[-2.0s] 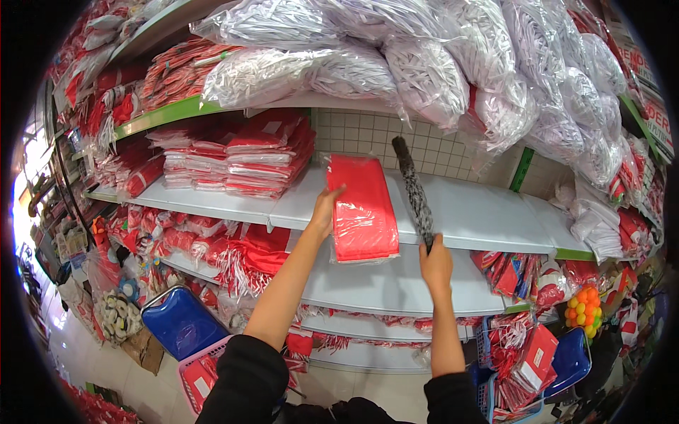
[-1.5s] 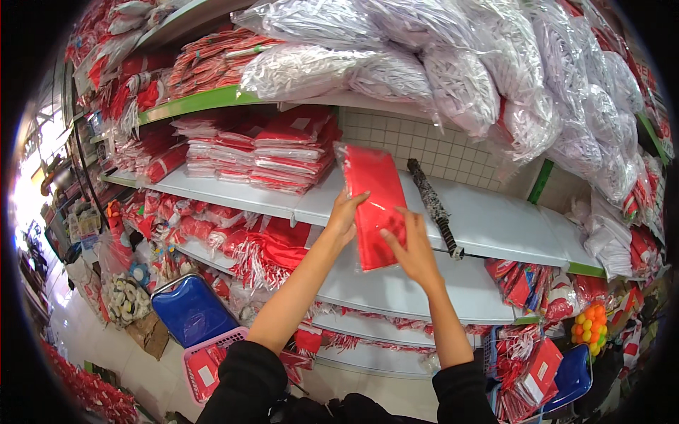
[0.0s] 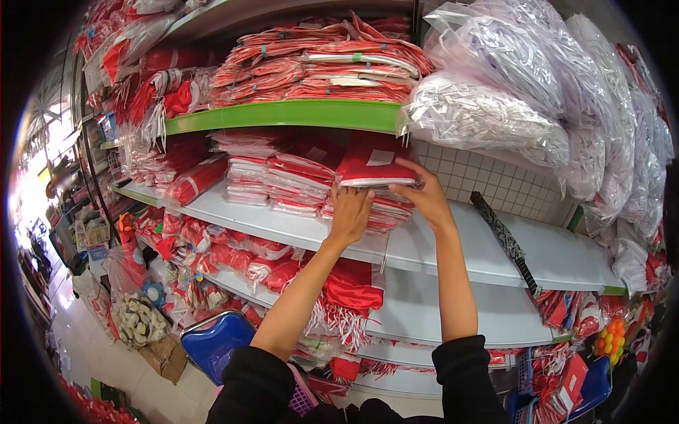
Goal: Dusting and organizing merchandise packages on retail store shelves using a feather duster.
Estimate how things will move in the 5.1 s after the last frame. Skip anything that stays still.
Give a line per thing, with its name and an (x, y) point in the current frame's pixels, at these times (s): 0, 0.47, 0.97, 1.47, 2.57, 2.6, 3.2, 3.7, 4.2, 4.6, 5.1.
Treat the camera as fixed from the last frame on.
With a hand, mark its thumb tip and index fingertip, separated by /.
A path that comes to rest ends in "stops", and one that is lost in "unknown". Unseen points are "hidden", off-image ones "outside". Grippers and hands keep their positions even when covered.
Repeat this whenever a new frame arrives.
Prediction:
gray feather duster: (506, 241) (506, 241) (506, 241) (506, 241) (506, 241) (506, 241) (506, 241) (506, 241) (506, 241) (503, 239) (527, 248)
red flag package with large label: (248, 413) (248, 413) (248, 413) (248, 413) (255, 414) (256, 415) (253, 407) (279, 351) (414, 311) (459, 263) (484, 244)
left hand: (372, 195)/(368, 182) (377, 202)/(375, 181) (377, 212)/(367, 184) (300, 359)/(284, 344) outside outside (253, 422)/(244, 411) (211, 356)/(247, 349) (363, 313)/(357, 292) (422, 258)/(413, 244) (451, 224)/(452, 222)
right hand: (396, 178)/(397, 164) (380, 178)/(387, 165) (391, 209)/(404, 178) (323, 362)/(320, 343) outside/(287, 415) outside/(287, 415) (274, 404)/(281, 397) (314, 353)/(314, 340) (462, 316)/(459, 306) (516, 265)/(524, 251) (518, 298)/(521, 296)

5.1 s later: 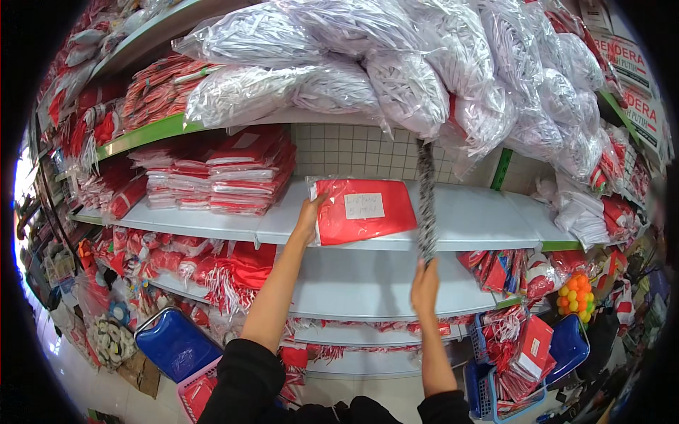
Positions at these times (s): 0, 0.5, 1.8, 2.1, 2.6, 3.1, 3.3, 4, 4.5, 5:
gray feather duster: (426, 210) (355, 243) (416, 269) (389, 260) (403, 269) (445, 268) (471, 274) (397, 258) (354, 233) (411, 259)
red flag package with large label: (364, 210) (372, 222) (375, 223) (376, 224) (379, 228) (382, 230) (397, 227) (380, 226) (378, 226) (374, 227)
left hand: (329, 196)/(335, 195) (310, 186)/(340, 195) (296, 189)/(333, 193) (300, 188)/(334, 193) (331, 196)/(312, 183) (404, 238)/(402, 218) (418, 218)/(416, 207) (338, 187)/(361, 189) (324, 187)/(355, 190) (344, 201)/(355, 202)
right hand: (418, 262)/(426, 261) (377, 295)/(384, 290) (393, 322)/(400, 314) (387, 319)/(392, 308) (402, 324)/(406, 316) (435, 323)/(439, 322) (448, 322)/(450, 322) (396, 318)/(404, 307) (380, 282)/(386, 271) (391, 316)/(395, 316)

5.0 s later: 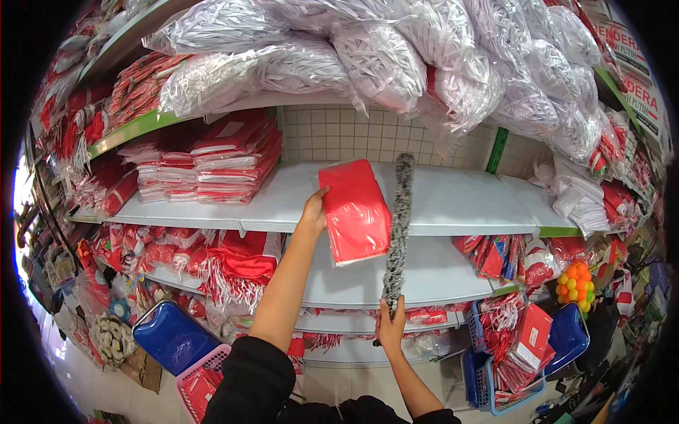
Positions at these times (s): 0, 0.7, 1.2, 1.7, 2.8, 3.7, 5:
gray feather duster: (399, 244) (361, 226) (391, 186) stops
red flag package with large label: (355, 211) (353, 210) (351, 213) (300, 199) (218, 145) (226, 133) (232, 135)
left hand: (328, 186)/(340, 187) (321, 186)/(335, 186) (327, 195)/(328, 187) (289, 157)/(301, 154) (202, 163)/(203, 149) (213, 152)/(201, 134) (225, 409)/(209, 406)
right hand: (379, 303)/(383, 304) (382, 286)/(390, 278) (400, 213)/(412, 198) (298, 202)/(308, 178) (238, 157)/(245, 145) (240, 161)/(251, 133) (234, 395)/(224, 385)

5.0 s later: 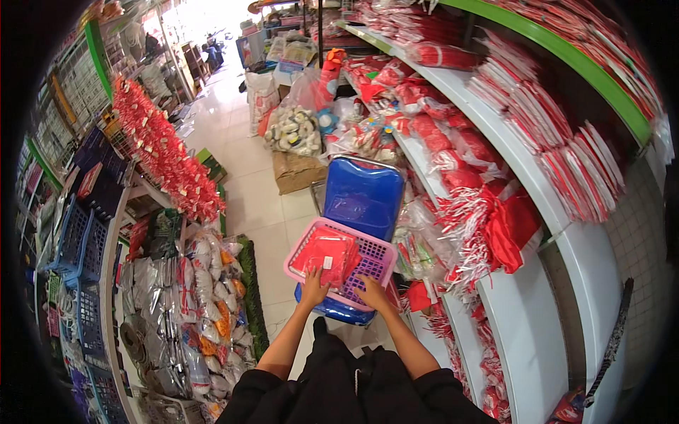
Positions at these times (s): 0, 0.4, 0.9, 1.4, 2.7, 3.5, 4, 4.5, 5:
gray feather duster: (615, 341) (615, 341) (615, 341) (615, 341) (615, 341) (611, 364) (570, 299) (575, 352) (553, 330)
red flag package with small label: (328, 258) (327, 258) (329, 263) (334, 255) (611, 326) (603, 320) (597, 314) stops
left hand: (329, 284)/(319, 266) (314, 290)/(309, 276) (315, 283)/(311, 284) (325, 270)/(327, 264) (606, 268)/(610, 253) (606, 273)/(609, 263) (600, 223)/(600, 242) (596, 224)/(596, 241) (601, 237)/(603, 252)
right hand: (353, 289)/(357, 274) (339, 291)/(343, 284) (341, 296)/(347, 291) (343, 285)/(346, 280) (599, 372)/(608, 365) (582, 395)/(587, 398) (531, 359)/(537, 352) (526, 375)/(527, 371) (510, 373)/(508, 374)

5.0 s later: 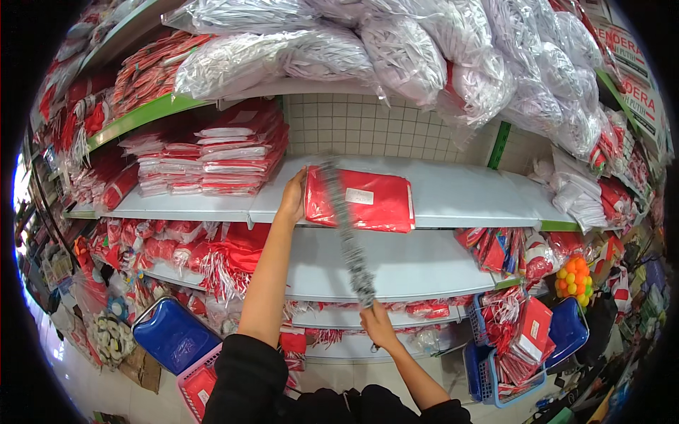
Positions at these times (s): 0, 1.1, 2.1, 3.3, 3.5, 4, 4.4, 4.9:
gray feather duster: (352, 249) (429, 242) (396, 232) (361, 234) (395, 209) (412, 187) stops
red flag package with small label: (359, 200) (361, 202) (362, 193) (366, 196) (360, 195) (367, 196) (367, 189) (330, 176)
left hand: (300, 168)/(318, 170) (376, 222)/(378, 201) (329, 162)/(359, 168) (322, 167)/(346, 168) (326, 168)/(350, 170) (336, 171)/(351, 172) (344, 181)/(349, 178) (306, 160)/(317, 148)
right hand: (368, 305)/(368, 306) (409, 298)/(408, 305) (380, 293)/(379, 296) (390, 304)/(395, 294) (394, 273)/(400, 267) (417, 212)/(430, 208) (358, 232)/(372, 197) (359, 202)/(365, 170)

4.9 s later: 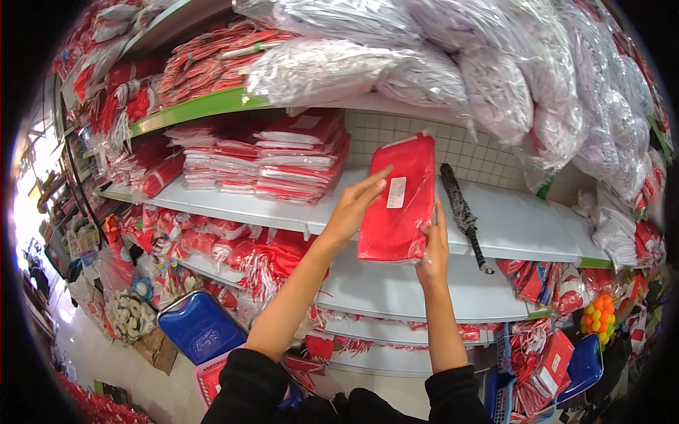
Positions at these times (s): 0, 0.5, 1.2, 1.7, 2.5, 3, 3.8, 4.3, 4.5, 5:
red flag package with small label: (398, 198) (333, 163) (290, 136) (296, 125) (301, 135) stops
red flag package with handwritten label: (213, 382) (213, 382) (213, 382) (213, 382) (213, 382) (213, 382) (236, 397) (236, 390) (230, 368) (263, 284)
left hand: (377, 180)/(386, 167) (301, 167)/(300, 145) (301, 155)/(297, 162) (311, 177)/(302, 149) (276, 230)/(251, 204) (233, 370)/(216, 363) (238, 413)/(231, 418) (241, 410)/(239, 415) (222, 389)/(233, 393) (210, 320)/(249, 304)
right hand: (424, 229)/(432, 195) (368, 178)/(364, 159) (304, 148)/(314, 129) (312, 142)/(310, 132) (289, 214)/(284, 207) (249, 349)/(246, 357) (262, 400)/(267, 402) (255, 392)/(253, 388) (255, 374)/(252, 370) (294, 330)/(289, 324)

